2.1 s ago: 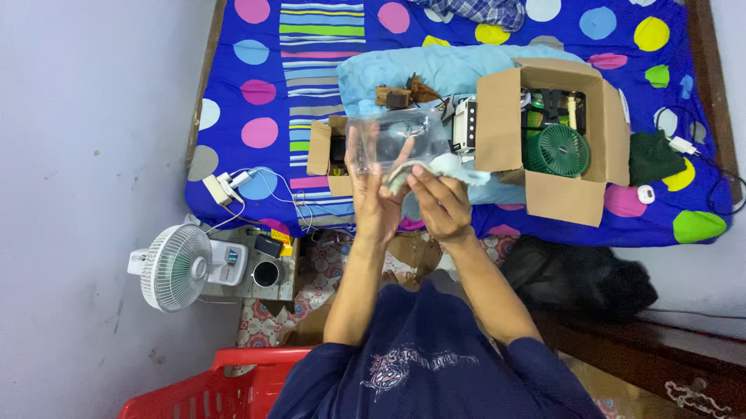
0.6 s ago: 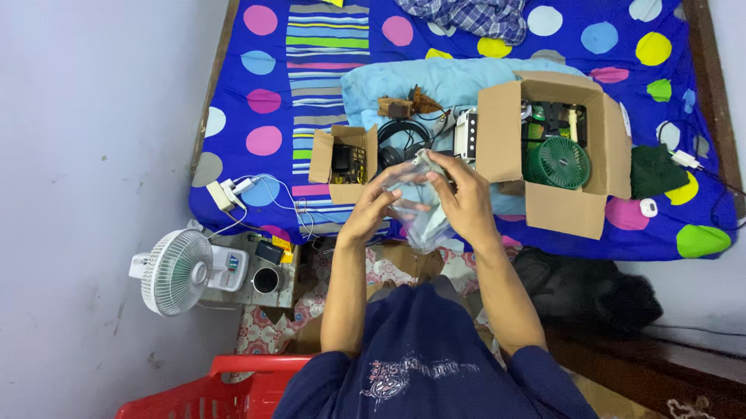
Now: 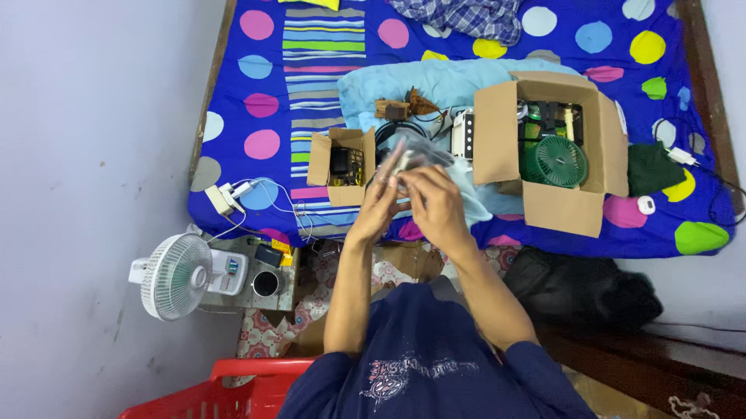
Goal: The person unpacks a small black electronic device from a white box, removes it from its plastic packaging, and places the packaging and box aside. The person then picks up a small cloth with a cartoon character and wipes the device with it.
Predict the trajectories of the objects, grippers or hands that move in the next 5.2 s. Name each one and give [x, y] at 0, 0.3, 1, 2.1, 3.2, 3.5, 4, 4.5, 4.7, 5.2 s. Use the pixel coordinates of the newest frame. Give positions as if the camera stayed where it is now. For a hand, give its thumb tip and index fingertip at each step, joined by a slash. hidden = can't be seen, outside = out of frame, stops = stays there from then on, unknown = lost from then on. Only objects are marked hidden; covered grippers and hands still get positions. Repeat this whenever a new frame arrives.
clear plastic packaging tray: [411, 161] [403, 161] [407, 164] [400, 138] [384, 147] [383, 147] [410, 158] [394, 143] [384, 148] [414, 118]
light blue cloth: [464, 193] [424, 164] [441, 220] [401, 174] [403, 200] [410, 199] [426, 189] [405, 173] [415, 182] [457, 216]
left hand: [397, 177]/[401, 144] [393, 183]/[392, 146] [371, 177]/[374, 156] [383, 174]/[377, 154] [354, 162]/[348, 134] [395, 172]/[351, 137] [415, 196]/[394, 151] [377, 161]/[372, 132] [366, 164]/[359, 143] [422, 150]/[411, 136]
right hand: [408, 181]/[399, 170] [430, 187]/[424, 159] [451, 181]/[438, 168] [390, 174]/[394, 159] [413, 187]/[415, 176] [413, 194]/[415, 190] [425, 151]/[417, 144] [394, 184]/[385, 171] [426, 170]/[419, 162] [453, 158]/[456, 153]

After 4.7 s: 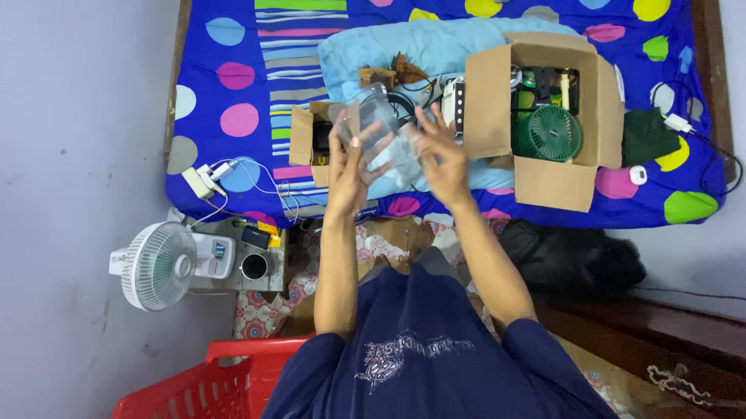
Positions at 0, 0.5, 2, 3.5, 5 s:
clear plastic packaging tray: [372, 128] [405, 89] hidden [534, 135] [534, 135]
light blue cloth: [407, 161] [451, 189] [477, 181] [629, 316] [742, 386]
white product box: [453, 105] [453, 105] [464, 80] [677, 295] outside
left hand: [354, 144]/[345, 120] [413, 123]/[401, 108] [429, 86]/[447, 83] [595, 284]/[616, 241] [700, 358]/[738, 333]
right hand: [418, 147]/[411, 138] [446, 127]/[450, 121] [487, 130]/[490, 114] [582, 310]/[666, 303] [638, 383]/[728, 376]

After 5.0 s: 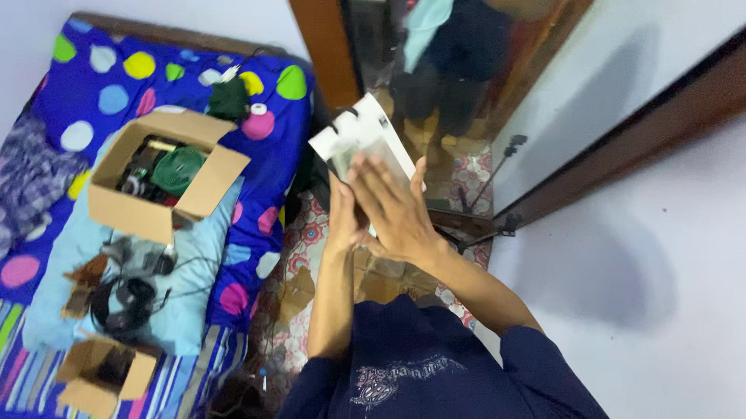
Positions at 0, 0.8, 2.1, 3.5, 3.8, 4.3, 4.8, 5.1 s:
clear plastic packaging tray: [126, 251] [126, 251] [126, 251] [126, 251] [126, 251] [126, 251] [72, 323] [81, 323]
light blue cloth: [364, 165] [252, 205] [214, 319] [177, 258] stops
white product box: [366, 151] [254, 217] [159, 313] [122, 356] [118, 379] [116, 406] [134, 406] [150, 404]
black power bank: [159, 263] [159, 263] [159, 263] [159, 263] [159, 263] [92, 327] [114, 318] [117, 314]
left hand: [346, 182]/[342, 146] [248, 251]/[239, 222] [172, 318]/[133, 327] [120, 347]/[122, 373] [121, 367]/[116, 397] [119, 397]/outside [139, 401]/outside [159, 395]/[143, 404]
right hand: [350, 237]/[355, 171] [268, 247]/[248, 179] [171, 294]/[173, 284] [194, 267]/[189, 260] [193, 293]/[201, 306] [148, 297]/[160, 306] [165, 303]/[175, 295] [168, 302]/[169, 285]

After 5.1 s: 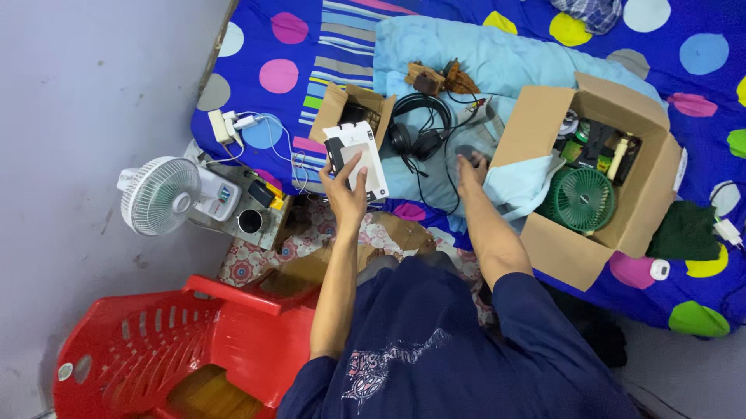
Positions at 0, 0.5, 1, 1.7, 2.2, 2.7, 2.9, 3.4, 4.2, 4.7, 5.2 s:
clear plastic packaging tray: [472, 145] [459, 141] [430, 151] [379, 156] [394, 182] [419, 213] [427, 212] [432, 219] [417, 237] [416, 247] [415, 244]
white product box: [356, 162] [382, 154] [408, 138] [386, 155] [380, 165] [418, 187] [436, 185] [452, 190] [447, 192] [452, 210] [455, 209]
black power bank: [469, 157] [466, 153] [434, 162] [480, 216] [449, 229] [432, 246] [415, 254] [414, 264] [416, 246] [414, 256] [413, 253]
left hand: [363, 169]/[357, 154] [409, 174]/[392, 158] [412, 171]/[412, 150] [346, 176]/[378, 147] [362, 218]/[387, 177] [392, 246]/[414, 209] [407, 236]/[420, 223] [410, 244]/[429, 222] [395, 246]/[417, 212] [386, 251]/[419, 222] [386, 232]/[418, 205]
right hand: [455, 140]/[474, 134] [440, 159]/[457, 147] [412, 193]/[419, 171] [483, 238]/[528, 195] [463, 242]/[468, 221] [430, 257]/[454, 238] [416, 265]/[440, 248] [405, 273]/[429, 255] [436, 269]/[427, 259] [435, 274]/[453, 256] [432, 274]/[443, 259]

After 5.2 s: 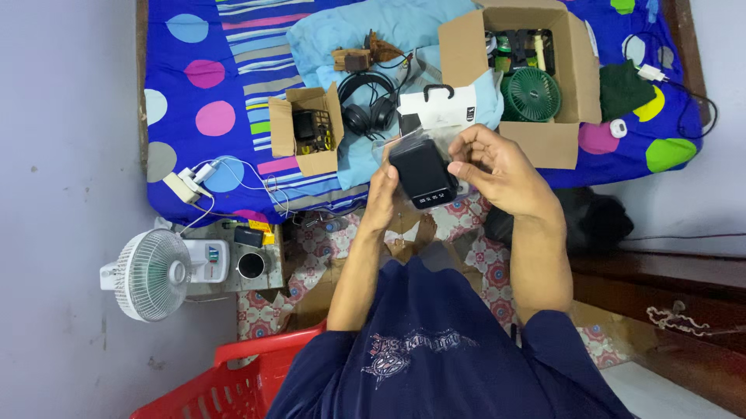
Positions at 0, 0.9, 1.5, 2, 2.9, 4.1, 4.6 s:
white product box: [438, 120] [437, 125] [431, 122] [434, 131] [434, 122] [429, 120] [422, 114]
left hand: [392, 168]/[405, 140] [395, 165]/[406, 142] [389, 162]/[399, 141] [424, 192]/[406, 147] [424, 188]/[410, 143] [418, 183]/[407, 146] [417, 174]/[399, 137]
right hand: [451, 171]/[452, 154] [453, 161]/[467, 127] [444, 161]/[439, 150] [446, 168]/[457, 127] [448, 177]/[461, 146] [453, 173]/[459, 162] [440, 177]/[453, 142]

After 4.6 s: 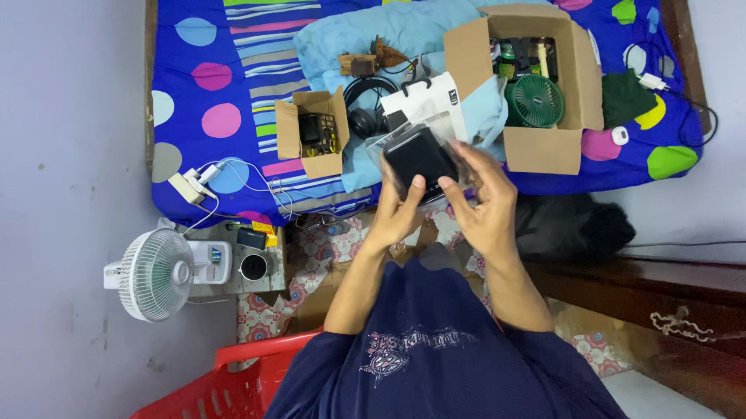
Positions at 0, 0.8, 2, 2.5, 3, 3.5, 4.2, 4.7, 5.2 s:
clear plastic packaging tray: [420, 159] [490, 166] [464, 109] [456, 138] [463, 148] [481, 166] [471, 188] [475, 175] [501, 155]
white product box: [427, 116] [393, 132] [438, 179] [428, 176] [421, 172] [411, 164] [392, 162] [386, 159] [398, 162]
black power bank: [421, 163] [489, 168] [463, 113] [455, 143] [462, 151] [476, 168] [467, 188] [471, 175] [495, 157]
left hand: [420, 176]/[403, 139] [390, 160]/[365, 130] [414, 194]/[408, 173] [411, 190]/[398, 163] [405, 186]/[388, 164] [387, 179]/[382, 164] [380, 180]/[384, 171] [372, 182]/[391, 174] [381, 179]/[389, 166]
right hand: [444, 179]/[456, 144] [511, 170]/[518, 147] [472, 130]/[472, 103] [466, 166]/[479, 128] [472, 171]/[488, 139] [477, 181]/[491, 156] [508, 201]/[478, 170] [504, 186]/[480, 158] [498, 175]/[505, 142]

